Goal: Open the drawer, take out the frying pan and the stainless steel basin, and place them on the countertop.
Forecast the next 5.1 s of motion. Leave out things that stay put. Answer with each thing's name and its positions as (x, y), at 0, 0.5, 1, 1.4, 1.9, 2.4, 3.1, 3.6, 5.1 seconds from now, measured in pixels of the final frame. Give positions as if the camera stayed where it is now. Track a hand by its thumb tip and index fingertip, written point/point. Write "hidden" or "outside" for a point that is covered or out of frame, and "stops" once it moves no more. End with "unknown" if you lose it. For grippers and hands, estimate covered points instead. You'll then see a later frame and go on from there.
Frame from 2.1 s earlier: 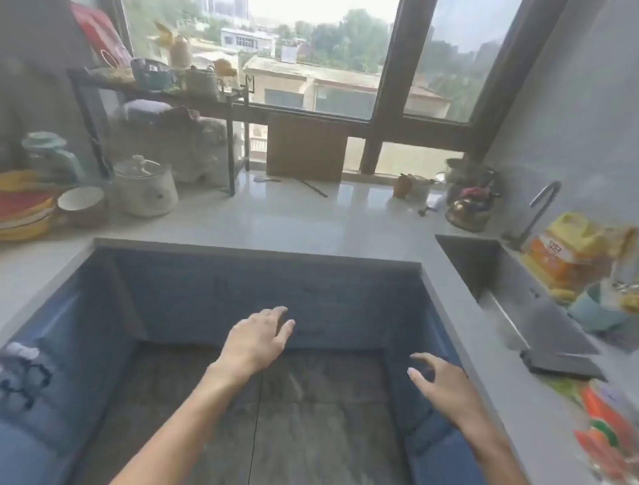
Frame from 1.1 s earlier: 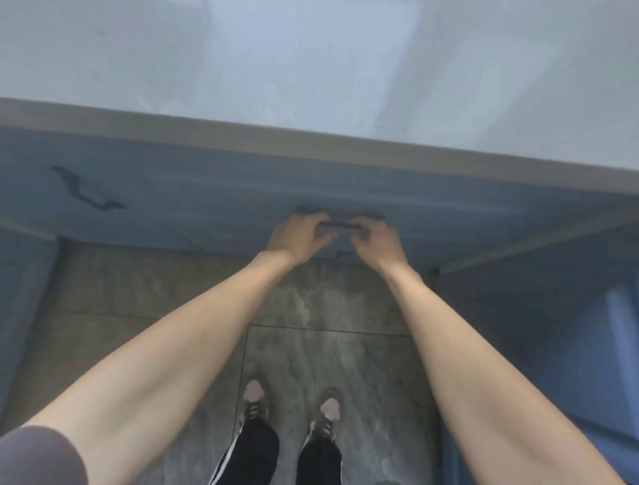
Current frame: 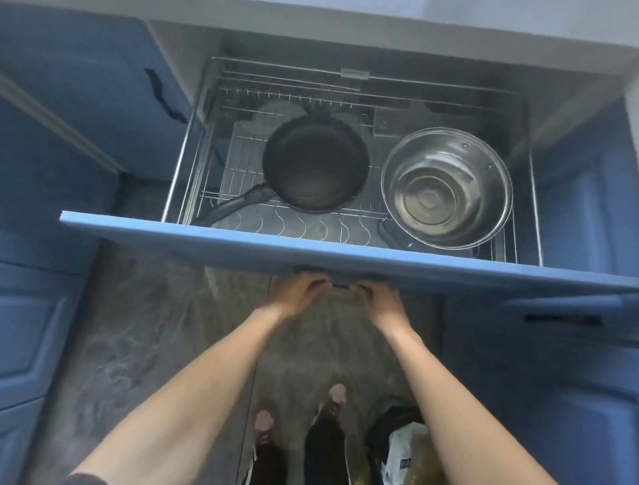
blue drawer with wire rack: (344, 215) (335, 200) stops
black frying pan: (316, 164) (316, 164) (311, 142) (313, 169) (315, 165) (360, 146) outside outside outside
stainless steel basin with two handles: (446, 188) (446, 188) (446, 188) (446, 188) (446, 188) (446, 188) (446, 188) (446, 188) (403, 199)
left hand: (328, 281)/(329, 281) (325, 317)/(332, 292) (241, 179)/(254, 152) (249, 200)/(264, 185) (236, 187)/(256, 174) (244, 142)/(281, 122) outside outside (342, 206)/(342, 189)
right hand: (353, 288)/(348, 292) (351, 312)/(349, 292) (383, 132)/(376, 124) (345, 179)/(352, 171) (358, 174)/(358, 163) (420, 163)/(411, 152) outside outside (476, 181)/(485, 163)

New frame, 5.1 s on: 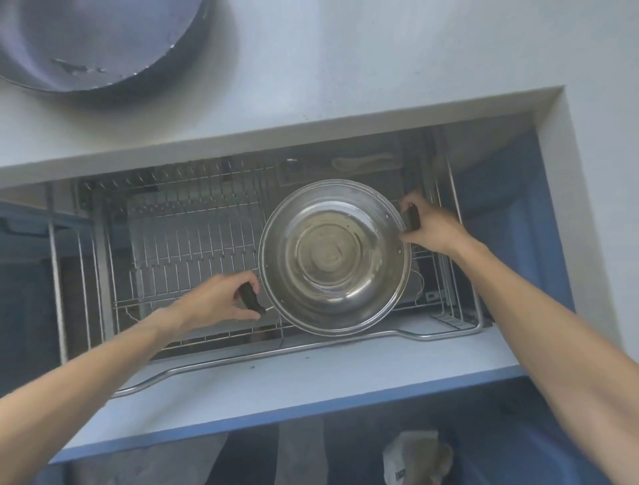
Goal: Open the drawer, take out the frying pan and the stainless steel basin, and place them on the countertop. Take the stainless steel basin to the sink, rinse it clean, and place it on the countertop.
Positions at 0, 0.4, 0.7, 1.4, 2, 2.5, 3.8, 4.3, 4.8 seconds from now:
blue drawer with wire rack: (255, 300) (255, 300) (255, 300) (255, 300) (255, 300) (268, 307) (255, 188) hidden hidden
stainless steel basin with two handles: (334, 257) (305, 283) (397, 192) outside outside stops
left hand: (259, 318)/(255, 298) (161, 339)/(156, 284) outside outside outside (274, 439)/(271, 397) (246, 210)/(250, 210) (242, 217)/(261, 186) outside
right hand: (402, 238)/(408, 215) (426, 281)/(444, 258) unknown

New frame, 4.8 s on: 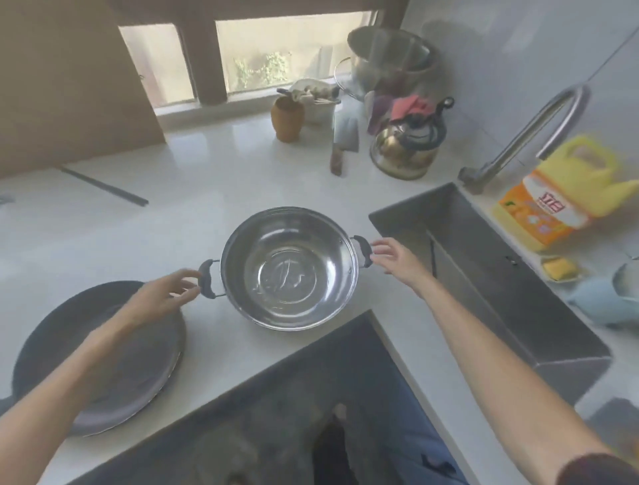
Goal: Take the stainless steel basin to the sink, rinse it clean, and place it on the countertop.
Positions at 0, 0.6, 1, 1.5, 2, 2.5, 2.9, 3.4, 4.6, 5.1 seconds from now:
stainless steel basin with two handles: (290, 268) (323, 242) (460, 255) (433, 290) (428, 289) (428, 288) (433, 283) (440, 286) (442, 272) (457, 273)
left hand: (201, 291)/(210, 282) (257, 234)/(268, 220) (413, 203)/(431, 199) (405, 246)/(410, 246) (457, 197)/(456, 188) (468, 176)/(470, 176) (414, 237)/(418, 235) (415, 238)/(423, 235) (418, 218)/(428, 215) (415, 237)/(421, 232)
right hand: (372, 259)/(369, 249) (415, 250)/(412, 236) (525, 305)/(528, 293) (475, 328)/(482, 317) (469, 319)/(475, 310) (471, 320)/(476, 310) (470, 320)/(475, 310) (480, 323)/(483, 313) (492, 309)/(492, 298) (517, 300)/(520, 288)

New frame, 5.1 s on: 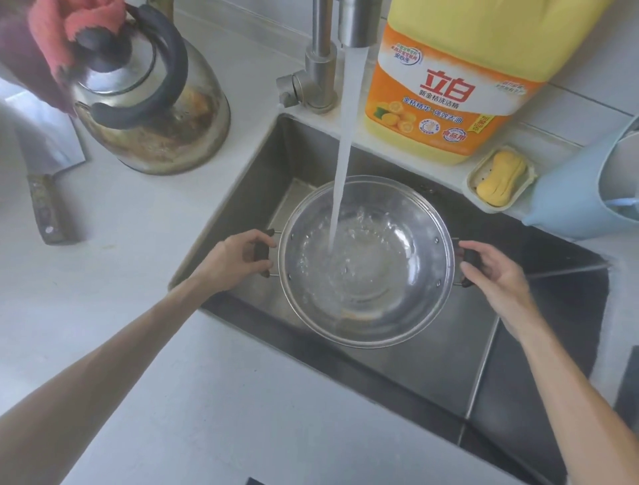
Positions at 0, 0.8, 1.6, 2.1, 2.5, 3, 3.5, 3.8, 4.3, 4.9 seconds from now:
stainless steel basin with two handles: (365, 261) (360, 276) (355, 265) (367, 279) (368, 259) (362, 275) (379, 268) (369, 257) (368, 278) (367, 249)
left hand: (271, 261)/(275, 249) (267, 253)/(273, 237) (263, 252)/(268, 234) (275, 262)/(281, 248) (275, 256)/(274, 242) (269, 253)/(278, 235) (283, 269)/(284, 256) (273, 254)/(275, 240) (271, 264)/(280, 249) (271, 255)/(269, 248)
right hand: (461, 268)/(457, 246) (454, 285)/(448, 264) (445, 295)/(441, 275) (461, 290)/(454, 268) (460, 283)/(455, 261) (450, 294)/(442, 273) (476, 276)/(467, 255) (466, 276)/(458, 257) (467, 281)/(453, 265) (466, 272)/(457, 252)

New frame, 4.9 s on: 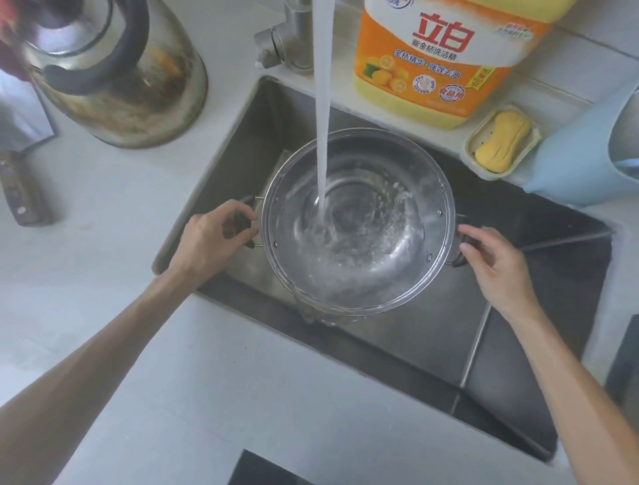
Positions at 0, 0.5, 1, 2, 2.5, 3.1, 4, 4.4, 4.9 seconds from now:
stainless steel basin with two handles: (357, 222) (362, 205) (353, 194) (363, 214) (337, 216) (331, 217) (348, 221) (337, 220) (359, 217)
left hand: (258, 231)/(255, 224) (251, 219)/(236, 187) (241, 207)/(227, 194) (242, 213)/(252, 187) (216, 203)/(228, 182) (218, 206)/(222, 181) (234, 223)/(239, 198) (206, 190)/(214, 164) (243, 232)/(251, 207)
right hand: (463, 244)/(452, 223) (460, 247)/(481, 218) (446, 245)/(452, 231) (458, 248)/(462, 243) (446, 243)/(438, 224) (439, 239)/(436, 228) (450, 236)/(450, 227) (437, 236)/(430, 234) (469, 233)/(469, 223)

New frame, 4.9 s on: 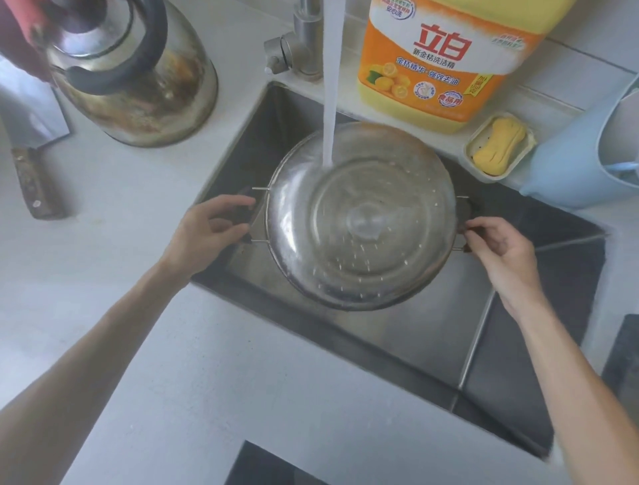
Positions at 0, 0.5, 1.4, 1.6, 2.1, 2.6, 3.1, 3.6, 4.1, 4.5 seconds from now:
stainless steel basin with two handles: (361, 215) (349, 211) (355, 220) (351, 217) (312, 205) (333, 204) (339, 203) (348, 190) (359, 219) (349, 226)
left hand: (249, 228)/(258, 203) (234, 190)/(235, 160) (240, 217)/(248, 189) (240, 216)/(244, 188) (190, 207)/(199, 178) (215, 206)/(223, 185) (215, 198)/(216, 162) (225, 196)/(238, 171) (224, 208)/(253, 187) (243, 221)/(257, 199)
right hand: (466, 232)/(466, 222) (446, 231)/(444, 223) (457, 240)/(458, 226) (453, 236)/(455, 221) (422, 218)/(423, 202) (448, 199)/(447, 182) (444, 225)/(445, 208) (445, 224)/(449, 211) (472, 235)/(461, 200) (439, 265)/(436, 238)

